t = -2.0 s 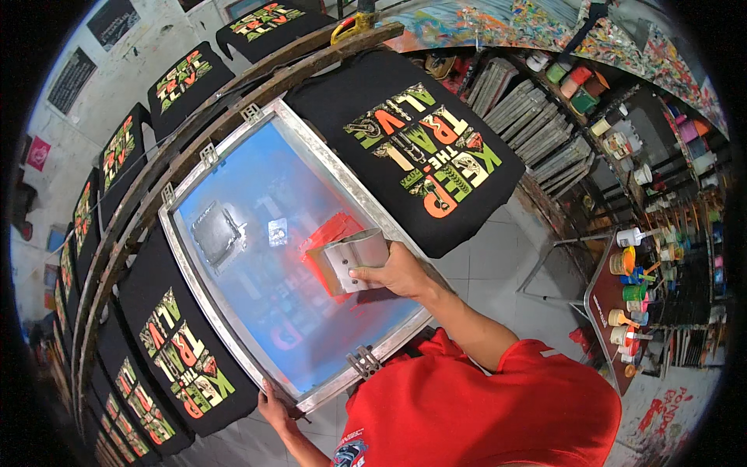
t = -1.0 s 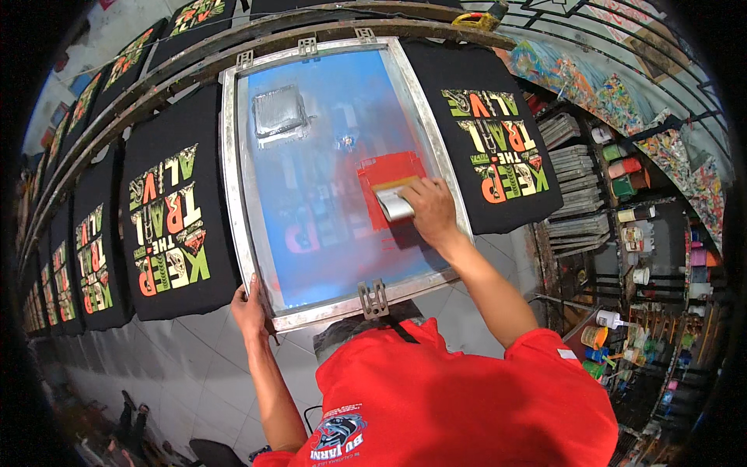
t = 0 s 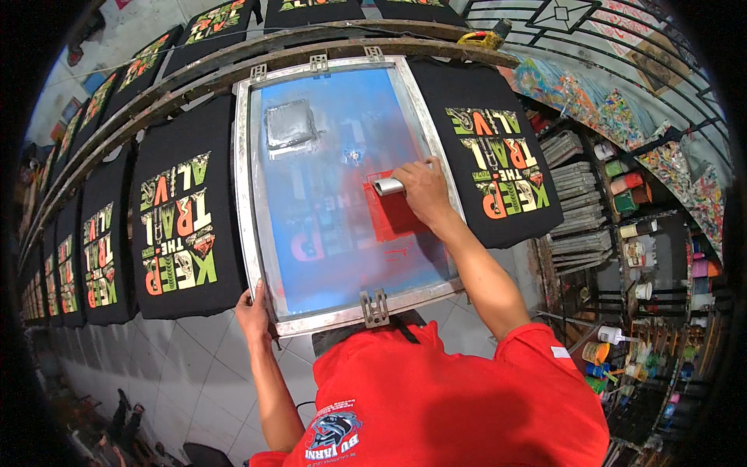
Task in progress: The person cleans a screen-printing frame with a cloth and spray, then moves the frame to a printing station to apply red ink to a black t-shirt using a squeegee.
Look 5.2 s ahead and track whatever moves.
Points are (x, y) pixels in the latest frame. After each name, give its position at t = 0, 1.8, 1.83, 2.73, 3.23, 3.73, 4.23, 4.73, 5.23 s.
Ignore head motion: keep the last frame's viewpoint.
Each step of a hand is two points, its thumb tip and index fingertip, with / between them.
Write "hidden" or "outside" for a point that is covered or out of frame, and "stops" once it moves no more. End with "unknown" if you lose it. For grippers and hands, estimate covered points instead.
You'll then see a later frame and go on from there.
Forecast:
aluminium screen-printing frame with blue mesh: (344, 190) (418, 197) (428, 195) (513, 159) (497, 160) (501, 164) (488, 167) stops
metal-handled squeegee: (394, 184) (498, 191) (507, 191) (564, 162) (564, 169) (560, 162) (545, 166) (540, 191) (536, 172)
left hand: (261, 282)/(261, 287) (286, 299)/(288, 303) (299, 296)/(300, 300) (444, 241)/(431, 247) (452, 239)/(439, 245) (446, 233)/(435, 241) (434, 236)/(427, 247) stops
right hand: (410, 180)/(398, 176) (518, 180)/(503, 176) (527, 180)/(511, 177) (577, 154)/(562, 151) (577, 159)/(562, 157) (572, 153)/(559, 151) (550, 172)/(547, 163) (545, 196)/(539, 191) (542, 169)/(536, 168)

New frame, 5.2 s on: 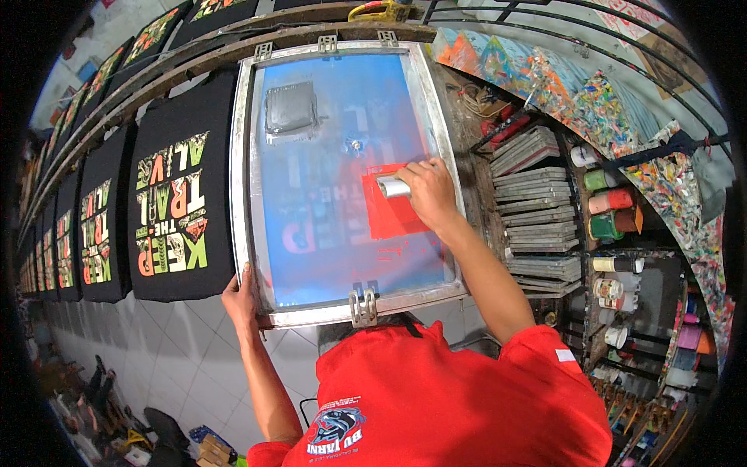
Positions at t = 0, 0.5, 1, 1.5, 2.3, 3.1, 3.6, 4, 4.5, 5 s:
aluminium screen-printing frame with blue mesh: (350, 177) (346, 177) (345, 177) (354, 175) (324, 194) (130, 286) (103, 246) (94, 241) (88, 237) (86, 240)
metal-handled squeegee: (399, 184) (413, 219) (401, 212) (453, 194) (462, 193) (172, 249) (130, 228) (119, 237) (115, 240) (118, 252)
left hand: (245, 265)/(248, 271) (245, 263)/(246, 267) (245, 267)/(248, 270) (246, 262)/(249, 269) (228, 294)/(231, 294) (126, 366)/(128, 363) (90, 317)/(94, 315) (77, 296)/(80, 294) (76, 283)/(79, 280) (76, 290)/(79, 286)
right hand: (409, 180)/(401, 178) (429, 217)/(416, 213) (411, 213)/(405, 211) (464, 183)/(456, 185) (484, 178)/(467, 170) (171, 234)/(173, 231) (124, 216)/(137, 209) (115, 227)/(128, 219) (110, 232)/(119, 225) (112, 242)/(122, 232)

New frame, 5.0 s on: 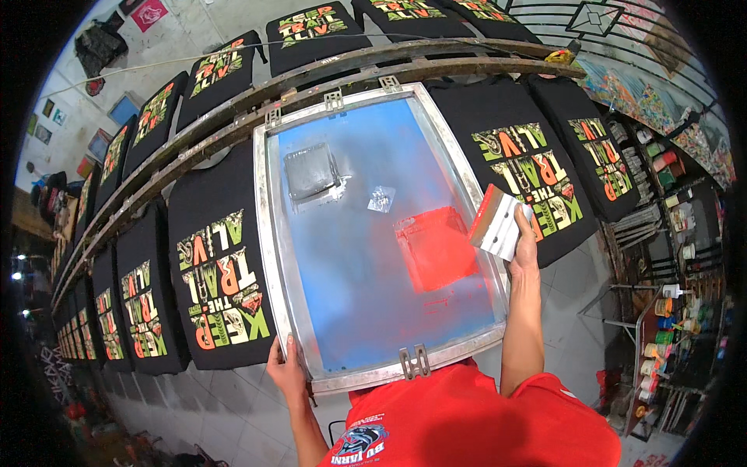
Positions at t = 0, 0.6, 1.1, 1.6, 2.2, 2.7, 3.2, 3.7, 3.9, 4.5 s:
aluminium screen-printing frame with blue mesh: (377, 231) (380, 232) (385, 227) (395, 227) (377, 227) (382, 226) (382, 233) stops
metal-handled squeegee: (500, 223) (505, 220) (500, 219) (497, 221) (477, 225) (436, 247) (442, 214) (428, 223) (436, 240) (432, 233)
left hand: (289, 337)/(283, 332) (298, 343)/(292, 337) (297, 338)/(294, 333) (296, 336)/(295, 332) (300, 328)/(297, 326) (302, 324)/(304, 328) (306, 322)/(310, 326) stops
right hand: (518, 205)/(505, 198) (522, 200)/(510, 194) (518, 201)/(506, 197) (515, 202)/(502, 200) (489, 213)/(479, 211) (442, 263)/(442, 239) (453, 224)/(449, 208) (441, 219)/(433, 217) (448, 244)/(437, 236) (449, 233)/(438, 227)

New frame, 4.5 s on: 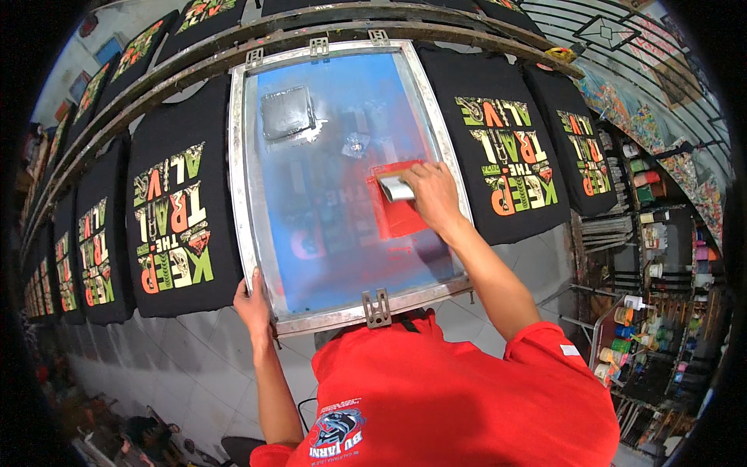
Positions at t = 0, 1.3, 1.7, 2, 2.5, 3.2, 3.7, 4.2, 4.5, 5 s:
aluminium screen-printing frame with blue mesh: (345, 182) (346, 181) (350, 180) (349, 182) (351, 182) (179, 230) (160, 233) (170, 225) (198, 218) (196, 219)
metal-handled squeegee: (399, 186) (401, 191) (442, 200) (457, 195) (466, 164) (289, 208) (249, 208) (251, 215) (235, 218) (194, 218)
left hand: (254, 271)/(257, 273) (256, 269)/(258, 273) (257, 268)/(257, 271) (254, 268)/(255, 270) (243, 274)/(246, 274) (141, 310)/(141, 304) (128, 299)/(130, 292) (130, 298)/(134, 292) (136, 295)/(140, 290) (138, 295)/(146, 295)
right hand: (418, 188)/(406, 180) (418, 191)/(408, 186) (440, 213)/(444, 200) (474, 175)/(461, 175) (484, 149)/(471, 148) (299, 185)/(298, 178) (252, 191)/(259, 183) (256, 198)/(259, 193) (234, 204)/(248, 199) (201, 229)/(199, 215)

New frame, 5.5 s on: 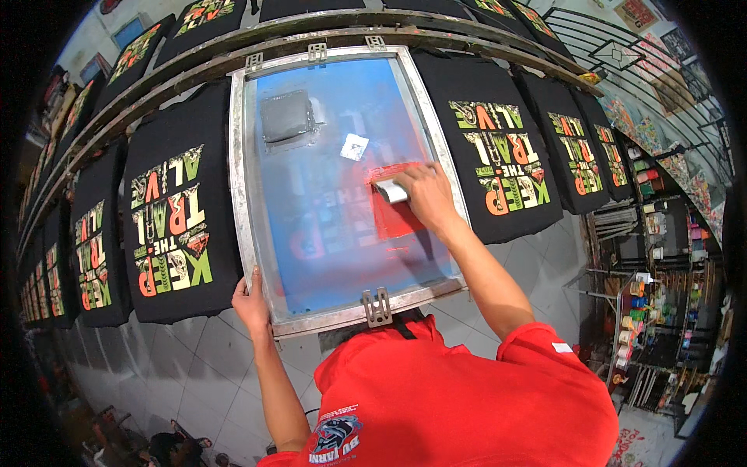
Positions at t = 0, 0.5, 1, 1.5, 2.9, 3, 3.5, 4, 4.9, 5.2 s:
aluminium screen-printing frame with blue mesh: (344, 184) (344, 181) (341, 184) (346, 185) (357, 179) (360, 176) (354, 183) (186, 250) (156, 242) (159, 237)
metal-handled squeegee: (394, 189) (396, 182) (411, 227) (414, 231) (448, 179) (448, 177) (444, 159) (267, 212) (230, 214) (249, 200)
left hand: (255, 270)/(256, 270) (255, 269)/(254, 268) (256, 270)/(255, 269) (256, 270)/(255, 270) (245, 268)/(247, 268) (245, 268)/(247, 269) (229, 282)/(233, 282) (142, 345)/(150, 343) (128, 308)/(133, 306) (127, 299)/(133, 296)
right hand: (411, 187)/(399, 180) (417, 184)/(403, 179) (430, 224)/(416, 218) (425, 236)/(414, 226) (467, 161)/(451, 165) (465, 159)/(450, 163) (461, 142)/(446, 145) (276, 188)/(273, 185) (235, 198)/(240, 193) (253, 185)/(258, 176)

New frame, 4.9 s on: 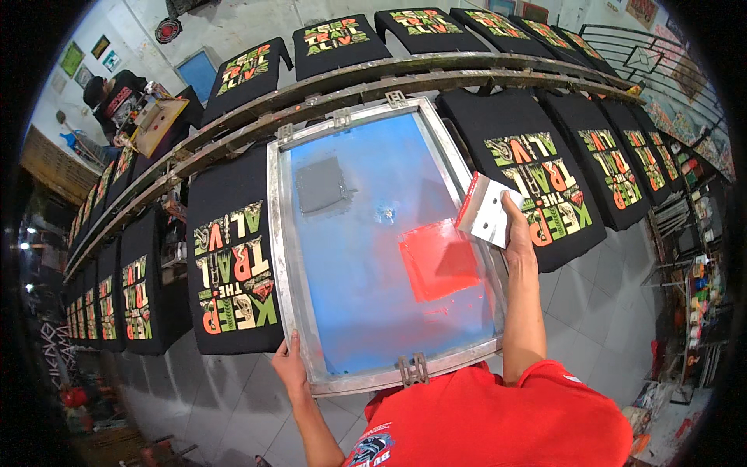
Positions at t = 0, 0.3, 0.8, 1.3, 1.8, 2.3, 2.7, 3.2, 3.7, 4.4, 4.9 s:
aluminium screen-printing frame with blue mesh: (383, 243) (385, 238) (395, 228) (395, 229) (397, 231) (397, 230) stops
metal-handled squeegee: (488, 210) (498, 200) (501, 198) (489, 205) (434, 223) (471, 253) (445, 217) (464, 268) (457, 259) (450, 247) (482, 243)
left hand: (295, 333)/(296, 332) (301, 321)/(302, 318) (312, 321)/(311, 318) (316, 317)/(314, 315) (316, 311)/(314, 311) stops
right hand: (506, 193)/(495, 192) (512, 184)/(503, 181) (515, 182)/(504, 181) (488, 209)/(490, 197) (450, 220)/(440, 217) (480, 255)/(468, 255) (457, 213)/(453, 214) (477, 268)/(470, 263) (464, 272)/(452, 256) (465, 248)/(454, 244) (481, 255)/(482, 239)

